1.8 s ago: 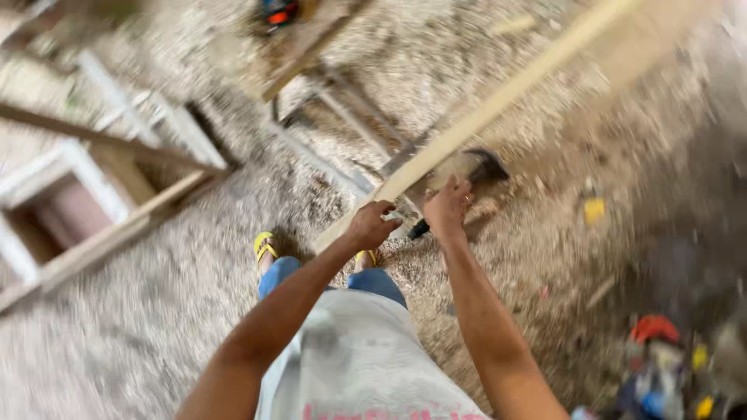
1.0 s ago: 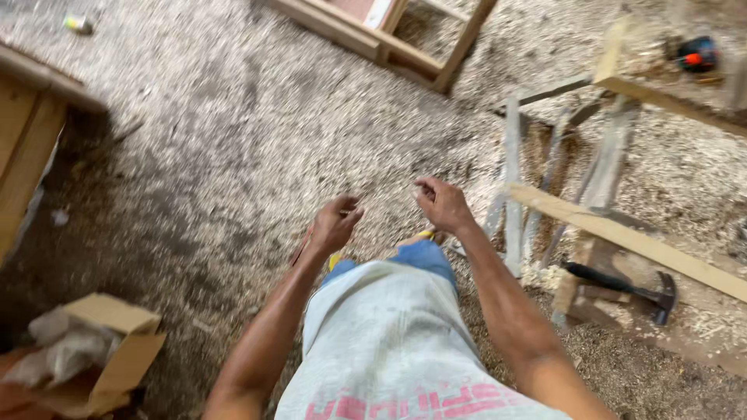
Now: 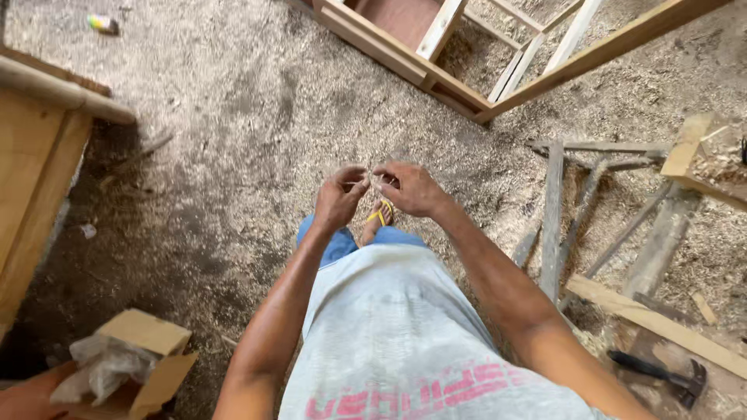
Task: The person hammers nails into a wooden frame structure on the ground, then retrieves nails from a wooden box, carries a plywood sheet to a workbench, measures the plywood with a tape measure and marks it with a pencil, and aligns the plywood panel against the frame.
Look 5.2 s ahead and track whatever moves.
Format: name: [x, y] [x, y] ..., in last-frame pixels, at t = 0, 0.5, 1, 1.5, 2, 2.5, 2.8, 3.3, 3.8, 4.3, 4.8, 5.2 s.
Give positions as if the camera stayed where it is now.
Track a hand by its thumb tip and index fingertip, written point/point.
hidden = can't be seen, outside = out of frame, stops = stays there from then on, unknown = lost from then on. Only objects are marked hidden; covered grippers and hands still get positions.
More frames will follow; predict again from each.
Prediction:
black, orange and teal tape measure: outside outside outside outside outside outside outside outside outside [731, 180] [726, 183] [745, 191]
yellow pencil: hidden hidden hidden hidden hidden hidden hidden hidden outside outside [738, 231] hidden
small nails: [364, 182] [350, 104] [348, 49] [376, 67] [430, 120] [439, 195] [441, 225] [534, 253] [666, 186] hidden hidden hidden
left hand: [368, 183]/[365, 171] [359, 102]/[360, 97] [358, 50]/[362, 49] [386, 68]/[389, 66] [431, 121]/[436, 118] [441, 201]/[447, 203] [441, 234]/[445, 235] [535, 261]/[537, 256] [676, 197]/[678, 191] [702, 196]/[729, 183] [710, 190]/[715, 177] outside/[733, 189]
right hand: [377, 186]/[375, 172] [380, 104]/[386, 95] [375, 78]/[384, 72] [397, 96]/[404, 92] [430, 130]/[439, 122] [433, 229]/[447, 230] [429, 250]/[436, 254] [554, 275]/[559, 276] [680, 231]/[689, 231] [720, 199]/[736, 205] [712, 224]/[696, 223] outside/[742, 225]

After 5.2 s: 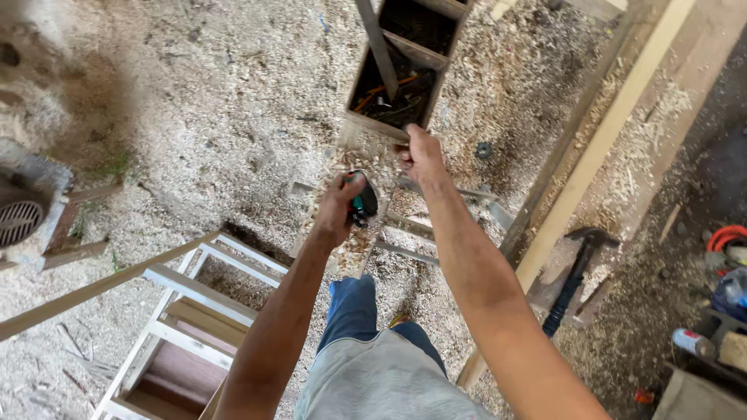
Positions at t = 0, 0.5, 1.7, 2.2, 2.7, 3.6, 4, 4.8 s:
black, orange and teal tape measure: [362, 201] [358, 232] [226, 136] [99, 50] outside outside outside outside
wooden compartment box: [409, 56] [405, 98] outside outside outside outside outside outside
left hand: [355, 179]/[360, 181] [349, 207]/[357, 202] [222, 104]/[244, 106] [82, 9]/[103, 29] outside outside outside outside
right hand: [408, 124]/[403, 130] [415, 187]/[414, 190] [284, 82]/[288, 90] [164, 3]/[169, 10] outside outside outside outside

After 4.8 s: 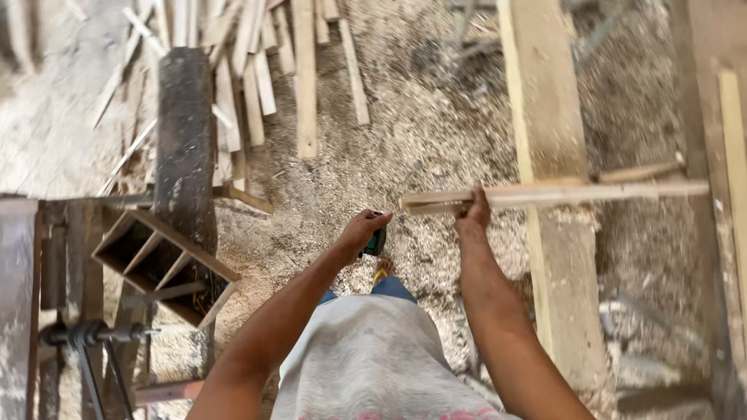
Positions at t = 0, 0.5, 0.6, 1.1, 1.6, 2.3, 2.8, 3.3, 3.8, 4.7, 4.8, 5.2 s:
long pale wooden strip: [735, 175] [735, 175] [735, 175] [735, 175] [735, 175] [735, 175] [735, 175] [735, 175] [735, 175] [735, 175] [735, 175] [737, 328]
black, orange and teal tape measure: [375, 239] [360, 200] [357, 203] [269, 235] [268, 228] [246, 239] [318, 335] outside outside [589, 419] [591, 416] outside
bundle of short wooden strips: [554, 195] [506, 172] [479, 156] [218, 85] [120, 166] [122, 179] [138, 212] hidden hidden hidden hidden hidden
left hand: [390, 215]/[382, 224] [377, 199]/[364, 201] [372, 208]/[355, 185] [281, 240]/[271, 217] [274, 220]/[256, 226] [247, 227]/[237, 241] [304, 325]/[317, 335] outside outside [615, 410]/[593, 411] [614, 405]/[595, 406] outside
right hand: [479, 175]/[479, 180] [443, 175]/[454, 176] [424, 168]/[436, 168] [260, 166]/[270, 153] [201, 208]/[204, 194] [218, 202]/[229, 177] [256, 343]/[249, 354] outside outside outside outside outside

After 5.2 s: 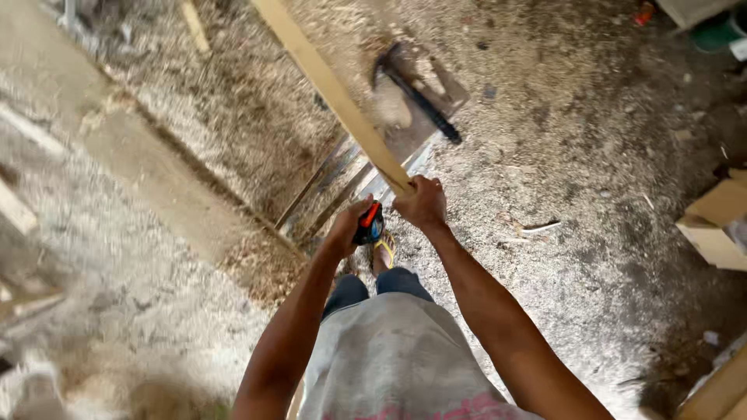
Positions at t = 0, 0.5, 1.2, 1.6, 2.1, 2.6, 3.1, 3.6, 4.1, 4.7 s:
long pale wooden strip: [327, 87] [557, 118] outside outside outside outside outside outside outside outside
black, orange and teal tape measure: [369, 223] [463, 231] [657, 246] outside outside outside outside outside outside outside
left hand: [368, 197]/[377, 213] [476, 210]/[476, 218] [685, 240]/[674, 248] outside outside outside outside outside outside outside
right hand: [400, 201]/[413, 185] [492, 248]/[509, 240] [670, 295]/[670, 305] outside outside outside outside outside outside outside

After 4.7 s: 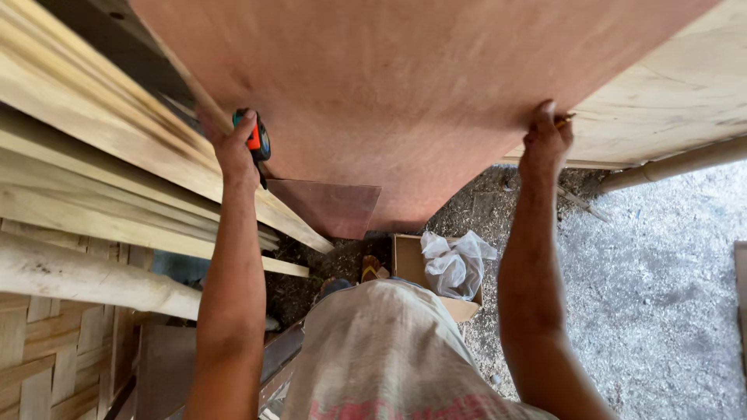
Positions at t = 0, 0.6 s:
black, orange and teal tape measure: [252, 134] [435, 157]
large reddish plywood sheet: [403, 82] [582, 103]
left hand: [253, 113]/[204, 101] [450, 142]/[426, 133]
right hand: [546, 102]/[544, 116] [739, 143]/[737, 148]

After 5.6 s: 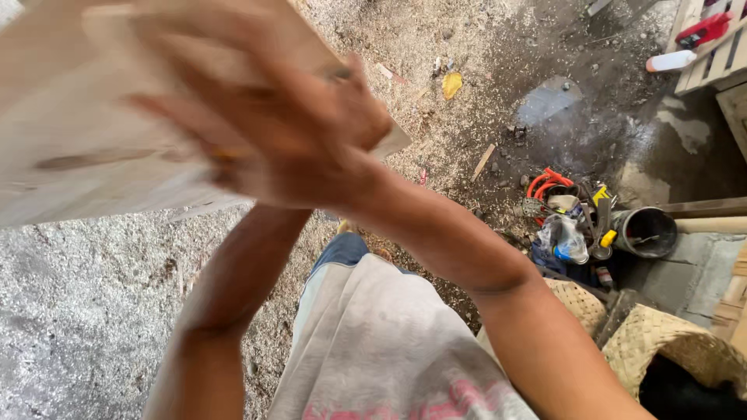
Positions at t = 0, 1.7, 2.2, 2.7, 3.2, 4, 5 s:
black, orange and teal tape measure: hidden outside outside outside outside [353, 8] outside
yellow pencil: [230, 153] hidden outside outside outside hidden outside
large reddish plywood sheet: [128, 128] outside outside outside outside outside outside
left hand: [390, 85]/[362, 52] outside outside outside outside outside outside

